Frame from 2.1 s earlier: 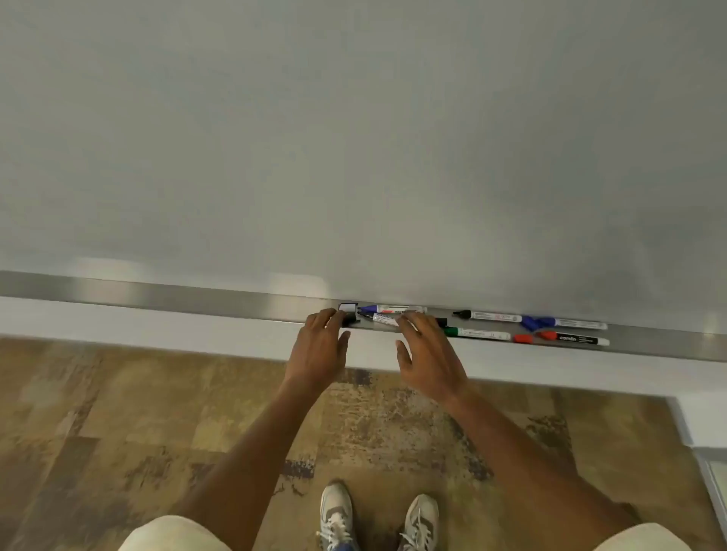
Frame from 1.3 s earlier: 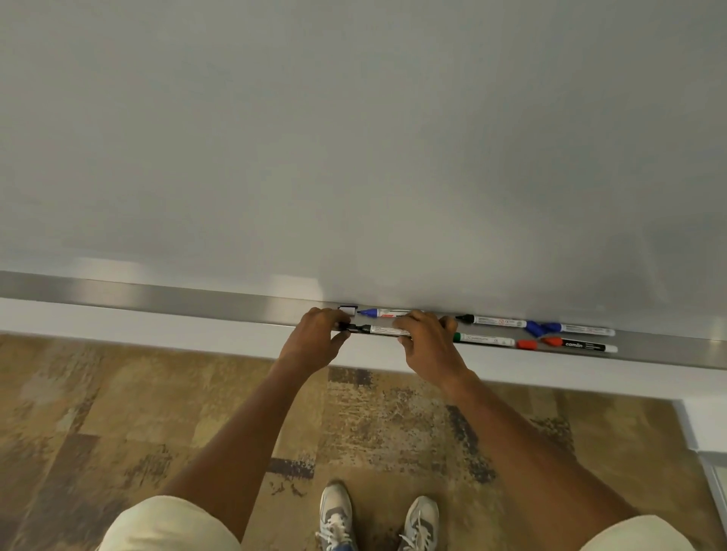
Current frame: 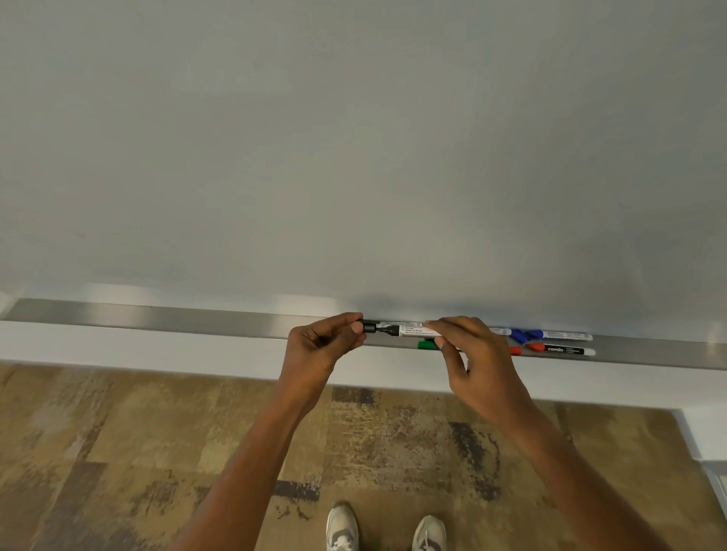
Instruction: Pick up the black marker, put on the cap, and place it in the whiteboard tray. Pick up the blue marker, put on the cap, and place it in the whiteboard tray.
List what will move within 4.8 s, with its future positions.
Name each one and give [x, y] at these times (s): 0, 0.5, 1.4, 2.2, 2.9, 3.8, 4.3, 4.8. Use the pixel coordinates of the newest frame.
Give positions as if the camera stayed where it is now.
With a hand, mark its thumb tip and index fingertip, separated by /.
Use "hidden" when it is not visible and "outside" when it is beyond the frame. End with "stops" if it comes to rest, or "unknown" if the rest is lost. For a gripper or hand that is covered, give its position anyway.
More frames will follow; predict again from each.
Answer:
black marker with white barrel: [413, 331] [410, 335] [386, 344] [376, 339] stops
black marker cap: [367, 326] [378, 331] [359, 342] [353, 339] stops
blue marker with red logo: [398, 323] [398, 323] [398, 323] [398, 323] [386, 322] [397, 308] [437, 296] [432, 325]
white marker cap with blue clip: [347, 324] [347, 324] [347, 324] [347, 324] [348, 324] [348, 295] [363, 292] [380, 320]
left hand: [357, 328]/[358, 316] [364, 331]/[366, 321] [348, 338]/[353, 336] [348, 331]/[350, 328] [335, 327]/[348, 325] [341, 307]/[345, 293] [352, 300]/[352, 283] [370, 319]/[371, 300]
right hand: [441, 343]/[428, 319] [432, 345]/[421, 323] [389, 352]/[382, 336] [402, 347]/[394, 343] [412, 341]/[401, 336] [426, 332]/[419, 308] [481, 306]/[466, 289] [470, 333]/[453, 312]

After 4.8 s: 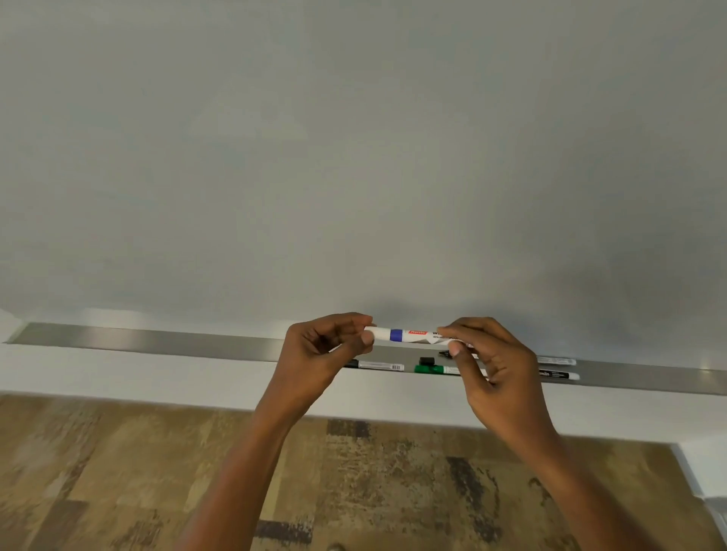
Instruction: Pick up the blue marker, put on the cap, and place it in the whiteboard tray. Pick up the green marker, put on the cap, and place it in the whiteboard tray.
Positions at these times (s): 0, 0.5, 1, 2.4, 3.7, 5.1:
blue marker with red logo: [421, 336] [418, 338] [392, 318] [375, 343] [394, 345] [394, 345]
white marker cap with blue clip: [377, 334] [380, 331] [352, 319] [349, 351] stops
green marker: [450, 370] [450, 370] [450, 370] [450, 370] [457, 367] [506, 305]
green marker cap: [423, 369] [423, 369] [423, 369] hidden [427, 365] [444, 303]
left hand: [368, 333]/[369, 317] [366, 326]/[371, 317] [344, 316]/[344, 313] [341, 348]/[340, 350] [426, 371]/[426, 357] [433, 313]/[432, 296]
right hand: [456, 345]/[440, 327] [428, 348]/[417, 327] [414, 335]/[409, 317] [412, 362]/[395, 353] [477, 378]/[464, 364] [541, 326]/[529, 298]

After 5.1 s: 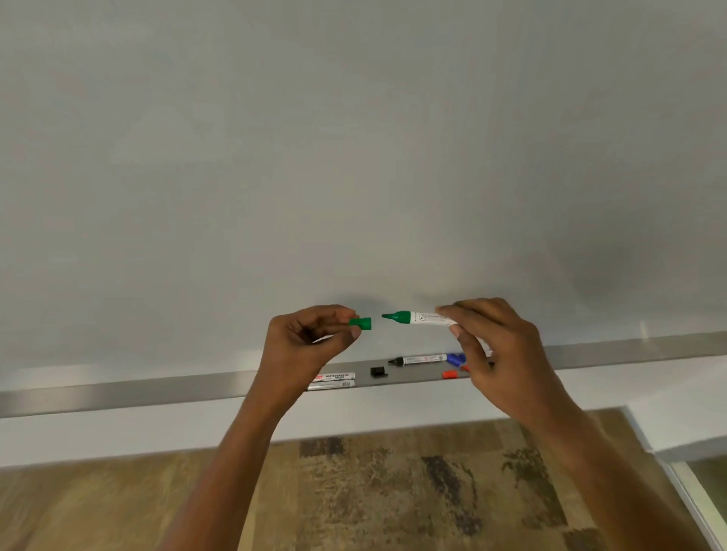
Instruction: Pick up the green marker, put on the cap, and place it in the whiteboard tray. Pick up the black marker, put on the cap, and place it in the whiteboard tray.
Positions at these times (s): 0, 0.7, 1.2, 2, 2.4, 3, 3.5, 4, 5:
green marker: [420, 318] [412, 340] [411, 346] [403, 367] [394, 377] stops
green marker cap: [360, 324] [371, 338] [381, 341] [374, 369] [372, 380] [371, 382] hidden hidden [358, 383]
black marker with blue logo: [420, 359] [420, 359] [420, 359] [420, 359] [420, 359] [420, 359] [414, 359] [416, 362] [415, 280]
black marker cap with clip: [378, 371] [378, 371] [378, 371] [378, 371] [378, 371] [378, 371] [381, 369] [380, 369] [356, 290]
left hand: [355, 334]/[353, 316] [362, 343]/[362, 323] [370, 340]/[374, 334] [369, 369]/[373, 360] [368, 375]/[369, 371] [370, 380]/[367, 378] [371, 370]/[374, 369] [368, 365]/[372, 369] [349, 298]/[350, 280]
right hand: [458, 333]/[442, 308] [438, 352]/[419, 327] [423, 355]/[410, 335] [423, 373]/[414, 359] [412, 376]/[405, 366] [408, 387]/[401, 374] [425, 372]/[418, 364] [433, 375]/[427, 368] [446, 297]/[432, 273]

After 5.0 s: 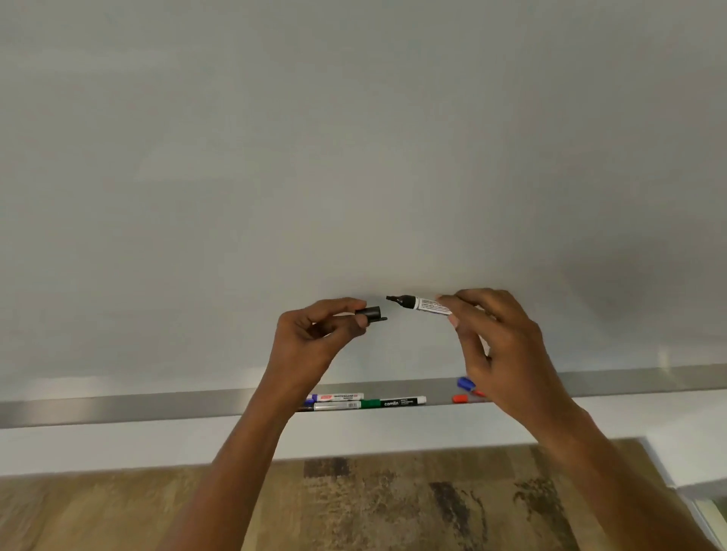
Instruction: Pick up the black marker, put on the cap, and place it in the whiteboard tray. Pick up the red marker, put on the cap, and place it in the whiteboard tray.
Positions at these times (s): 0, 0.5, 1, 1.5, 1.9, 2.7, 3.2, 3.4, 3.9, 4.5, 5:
black marker with blue logo: [427, 304] [415, 338] [416, 358] [420, 357] [409, 371] [401, 389] stops
black marker cap with clip: [369, 314] [355, 334] [374, 352] [384, 352] [378, 370] [378, 390] [375, 394] stops
left hand: [362, 321]/[363, 303] [344, 341]/[343, 321] [353, 353]/[361, 340] [367, 350]/[372, 343] [368, 369]/[369, 360] [376, 391]/[375, 391] [373, 395]/[375, 391] [371, 395]/[373, 390] [389, 385]/[389, 376] [453, 394]/[458, 389] [457, 396]/[460, 398]
right hand: [459, 323]/[445, 299] [449, 351]/[429, 332] [431, 364]/[413, 345] [425, 362]/[410, 344] [434, 377]/[420, 366] [426, 392]/[415, 384] [424, 395]/[413, 384] [422, 395]/[411, 383] [449, 387]/[440, 378] [510, 397]/[503, 384] [513, 404]/[495, 389]

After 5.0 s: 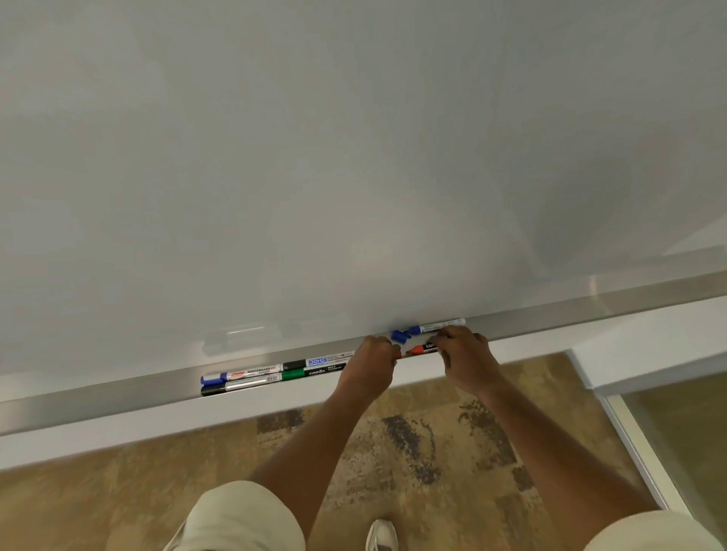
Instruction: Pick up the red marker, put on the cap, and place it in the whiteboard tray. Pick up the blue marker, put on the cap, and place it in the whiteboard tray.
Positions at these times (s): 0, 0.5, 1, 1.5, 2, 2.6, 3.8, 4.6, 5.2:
red marker: [435, 347] [430, 349] [443, 277] [403, 293] [382, 331] [402, 321] [403, 352] [394, 354] [400, 352]
red marker cap: [394, 355] [395, 356] [371, 278] [299, 299] [312, 341] [354, 326] [382, 356] [372, 359] hidden
left hand: [390, 354]/[394, 355] [391, 355]/[397, 350] [367, 284]/[368, 277] [275, 314]/[285, 282] [277, 354]/[291, 323] [333, 326]/[339, 312] [376, 349]/[375, 353] [374, 355]/[369, 356] [385, 343]/[386, 338]
right hand: [449, 354]/[431, 340] [440, 355]/[429, 341] [460, 291]/[448, 258] [434, 319]/[416, 284] [394, 360]/[376, 320] [408, 342]/[394, 310] [424, 350]/[409, 338] [423, 359]/[398, 335] [438, 357]/[421, 336]

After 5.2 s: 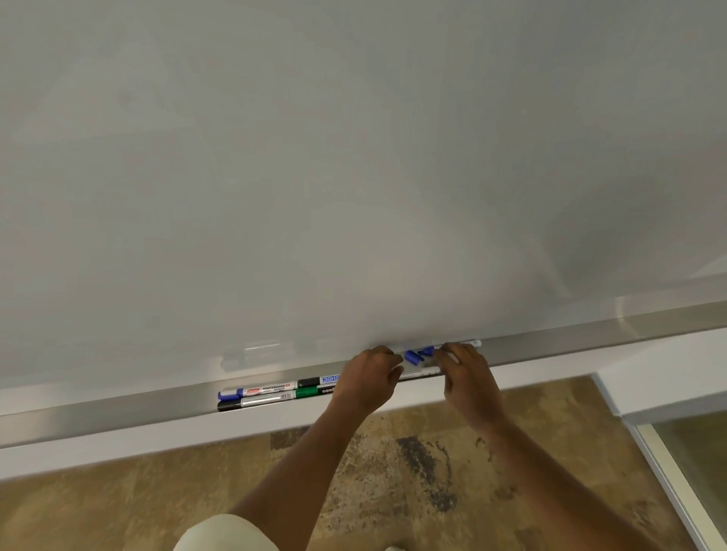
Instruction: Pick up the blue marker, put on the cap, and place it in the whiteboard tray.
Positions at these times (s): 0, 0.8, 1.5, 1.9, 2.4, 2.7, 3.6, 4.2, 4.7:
blue marker with blue logo: [451, 347] [450, 351] [453, 310] [448, 255] [275, 389] [224, 423] [373, 354] [414, 356] [412, 361]
blue marker cap: [412, 358] [413, 349] [414, 337] [352, 293] [182, 370] [176, 392] [328, 339] [384, 357] [388, 363]
left hand: [398, 363]/[400, 358] [407, 357]/[413, 356] [401, 338]/[415, 332] [346, 307]/[349, 287] [131, 388]/[155, 341] [114, 412]/[139, 358] [302, 330]/[310, 325] [375, 357]/[376, 350] [385, 371]/[382, 359]
right hand: [452, 379]/[435, 358] [464, 366]/[453, 358] [471, 328]/[466, 304] [492, 277]/[473, 235] [352, 386]/[315, 338] [303, 402]/[260, 362] [386, 356]/[375, 321] [436, 356]/[426, 345] [435, 363]/[425, 357]

